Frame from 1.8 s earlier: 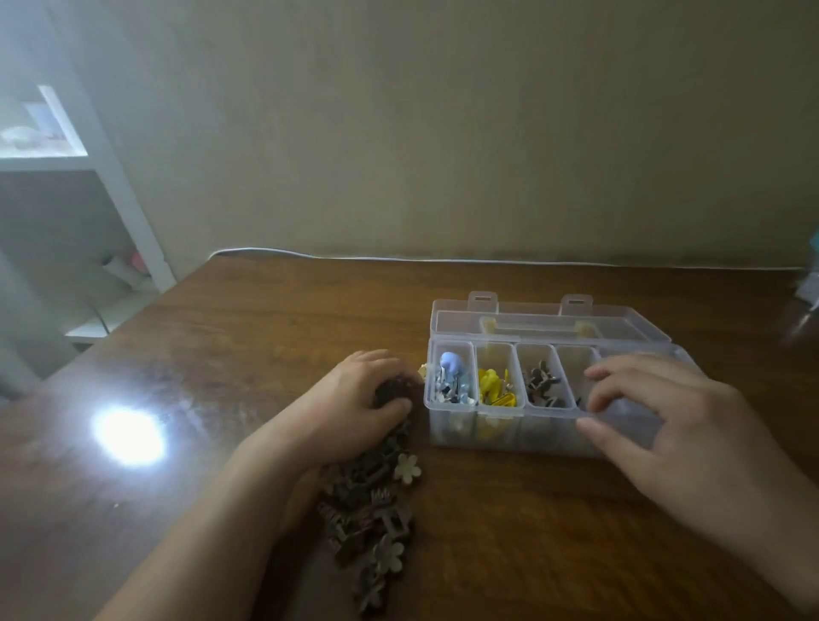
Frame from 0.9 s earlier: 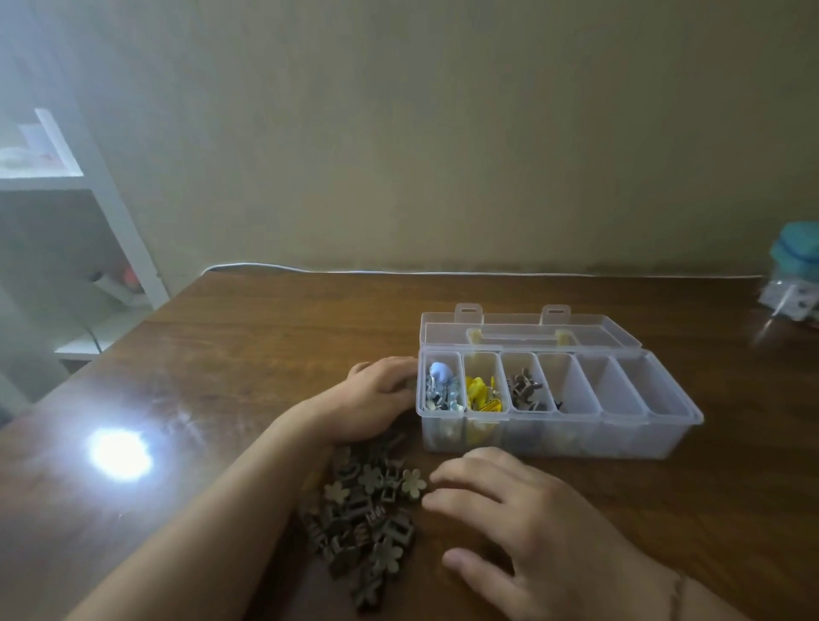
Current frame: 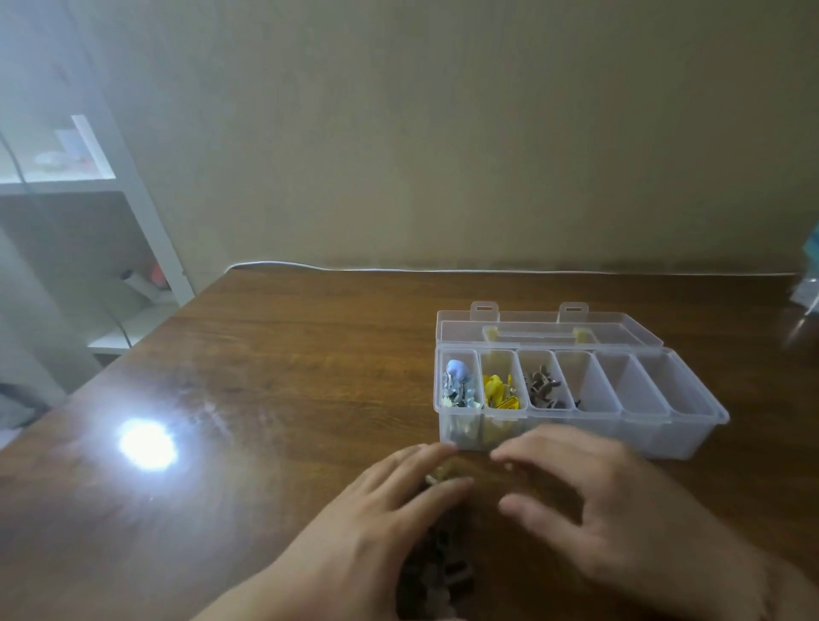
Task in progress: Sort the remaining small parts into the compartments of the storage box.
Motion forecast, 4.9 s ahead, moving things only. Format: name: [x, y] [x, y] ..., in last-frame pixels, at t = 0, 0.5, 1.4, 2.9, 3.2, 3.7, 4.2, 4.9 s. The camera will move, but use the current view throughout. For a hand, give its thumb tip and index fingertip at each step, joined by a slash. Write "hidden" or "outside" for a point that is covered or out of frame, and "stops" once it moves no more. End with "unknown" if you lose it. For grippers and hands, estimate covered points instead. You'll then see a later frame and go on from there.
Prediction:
clear compartment storage box with yellow handle: [573, 398] [559, 398] [506, 396] [520, 408] stops
bunch of small brown hair clips: [435, 557] [511, 547] stops
cream flower hair clip: [442, 476] [564, 474] [557, 422] [532, 411] stops
small brown hair clip: hidden hidden hidden hidden hidden hidden [474, 435] [548, 398]
left hand: [479, 597]/[489, 471] [574, 508]/[580, 427] [442, 383]/[440, 344] [483, 488]/[502, 483] unknown
right hand: [495, 514]/[474, 456] [627, 377]/[609, 335] [548, 442]/[530, 413] [548, 417]/[544, 385] unknown

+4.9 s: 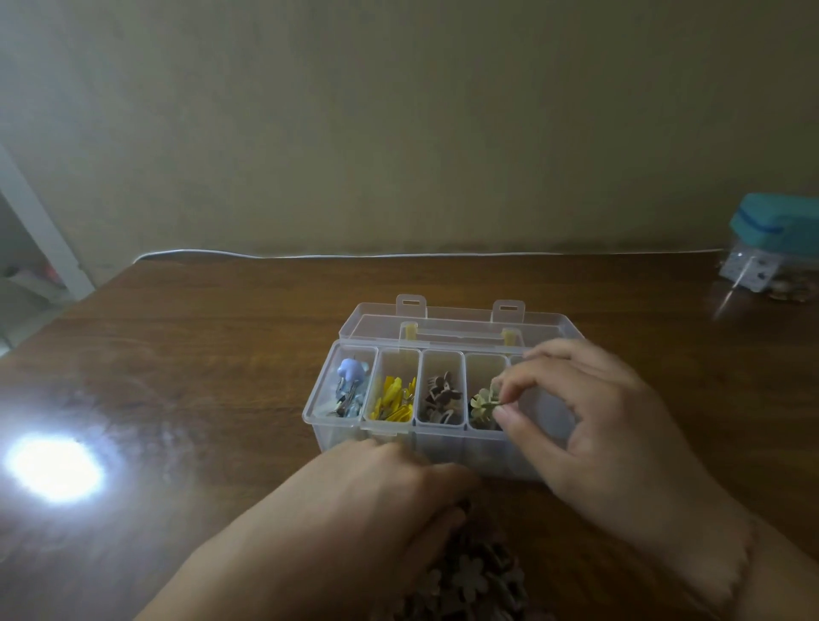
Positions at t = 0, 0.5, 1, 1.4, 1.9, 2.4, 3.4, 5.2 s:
brown square hair clip: hidden hidden [496, 511] [516, 500] [456, 385] stops
small brown hair clip: hidden hidden hidden hidden hidden [536, 408] [490, 416] [490, 416]
left hand: [479, 509]/[503, 474] [456, 496]/[473, 475] [442, 545]/[435, 521] [444, 540]/[436, 522] [445, 493]/[441, 498] [511, 501]/[497, 477] [472, 541]/[444, 511] [457, 517]/[461, 497]
right hand: [499, 414]/[498, 409] [493, 530]/[455, 497] [532, 537]/[503, 491] [510, 526]/[501, 506] [489, 407]/[490, 393] [526, 443]/[517, 409] [522, 458]/[522, 441] [424, 556]/[429, 483]

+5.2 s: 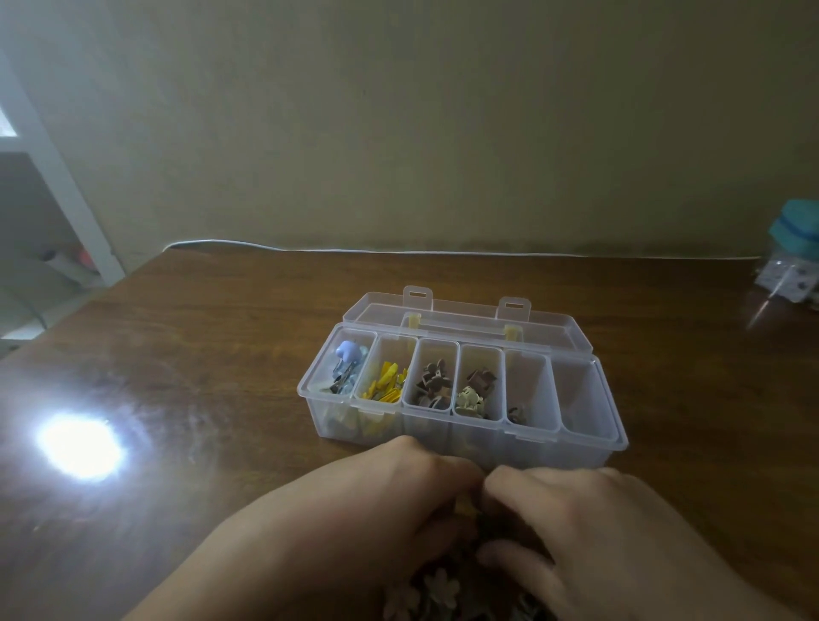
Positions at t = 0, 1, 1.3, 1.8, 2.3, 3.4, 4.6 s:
small brown hair clip: hidden hidden [573, 526] [517, 410] hidden hidden hidden
taupe flower hair clip: hidden hidden hidden [456, 493] [538, 402] hidden hidden
grey-brown flower hair clip: hidden [552, 590] [552, 590] [552, 590] [552, 590] [544, 494] hidden
beige flower hair clip: hidden hidden hidden hidden hidden [441, 555] [512, 434]
left hand: [478, 515]/[481, 495] [474, 535]/[469, 514] [480, 543]/[458, 513] [494, 512]/[495, 488] [517, 533]/[516, 462] [445, 529]/[471, 524] [452, 474]/[457, 495]
right hand: [447, 550]/[454, 478] [524, 497]/[485, 460] [518, 548]/[495, 491] [518, 455]/[526, 426] [576, 444]/[573, 409] [560, 504]/[539, 489] [520, 475]/[515, 435]

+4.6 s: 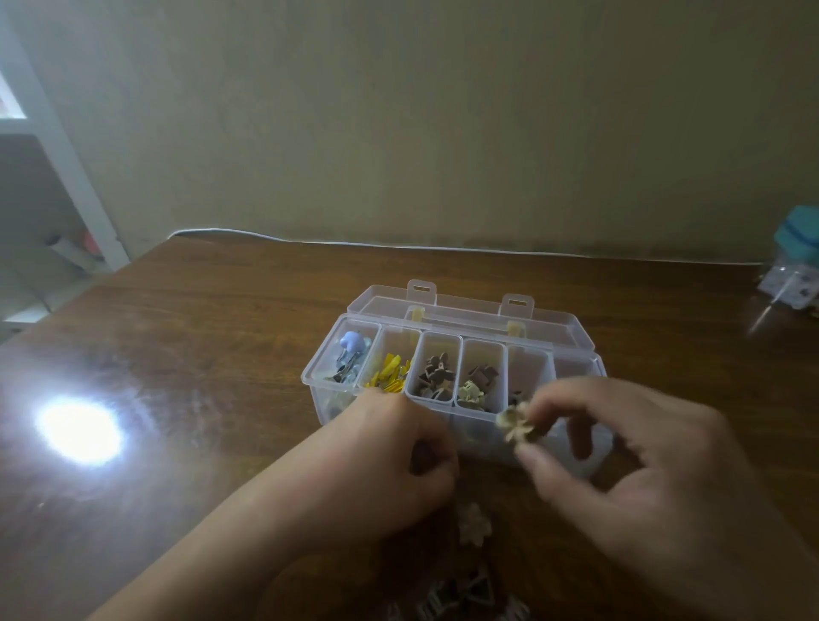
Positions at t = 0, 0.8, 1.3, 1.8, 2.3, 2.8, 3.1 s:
beige flower hair clip: [514, 424] [520, 400] [520, 400] hidden hidden hidden hidden
tan flower hair clip: [473, 524] [488, 475] [539, 390] [528, 398] [528, 398] hidden hidden
brown claw hair clip: hidden hidden hidden hidden hidden [488, 439] [546, 383]
left hand: [452, 464]/[457, 485] [489, 471]/[493, 461] [512, 487]/[489, 463] unknown
right hand: [522, 465]/[517, 425] [481, 514]/[465, 457] [539, 413]/[530, 380] unknown

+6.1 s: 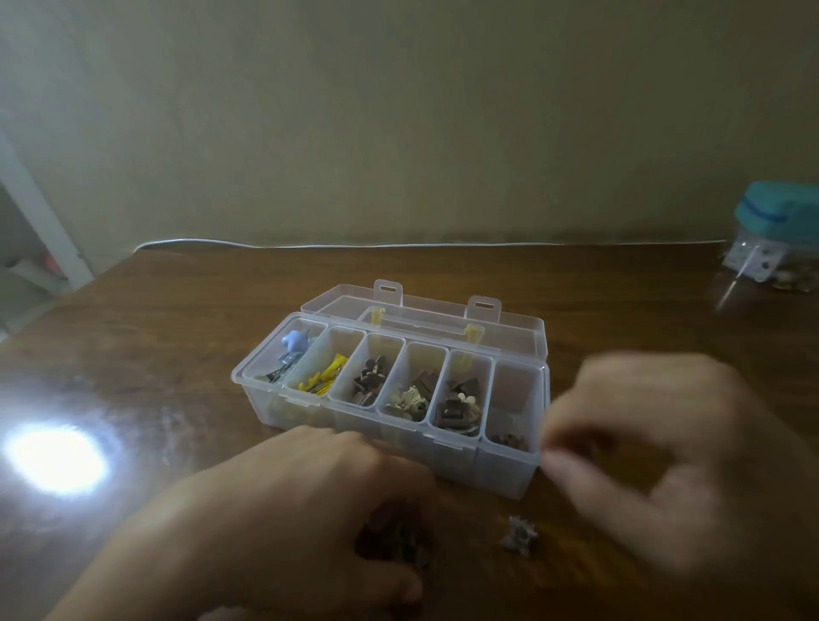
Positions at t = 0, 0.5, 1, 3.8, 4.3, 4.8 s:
grey-brown hair clip: [518, 535] [513, 508] [503, 430] hidden hidden hidden

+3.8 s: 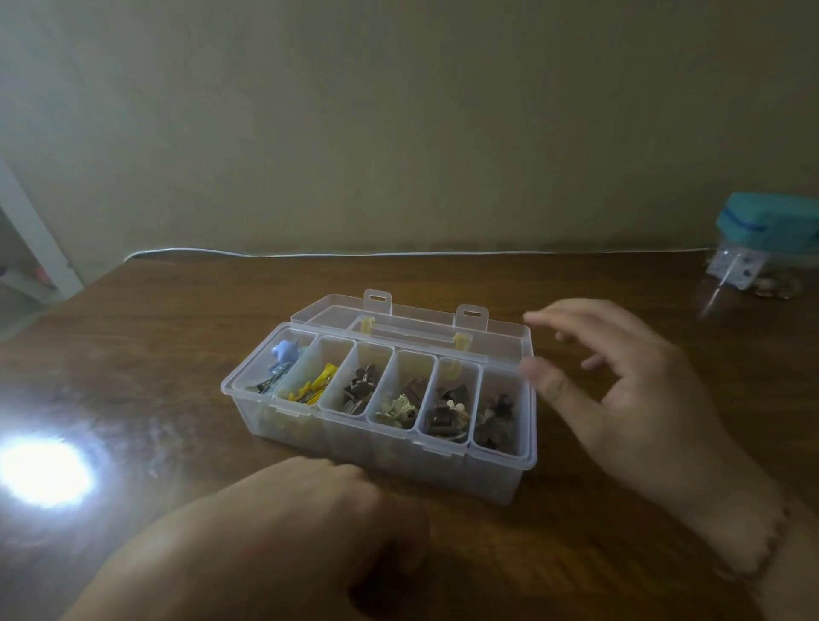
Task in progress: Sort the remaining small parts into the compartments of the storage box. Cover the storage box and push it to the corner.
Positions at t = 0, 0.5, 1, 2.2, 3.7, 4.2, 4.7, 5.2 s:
clear compartment storage box with yellow handle: [390, 408] [390, 408] [390, 408] [452, 405] [467, 365] [513, 359] [640, 341] [640, 341]

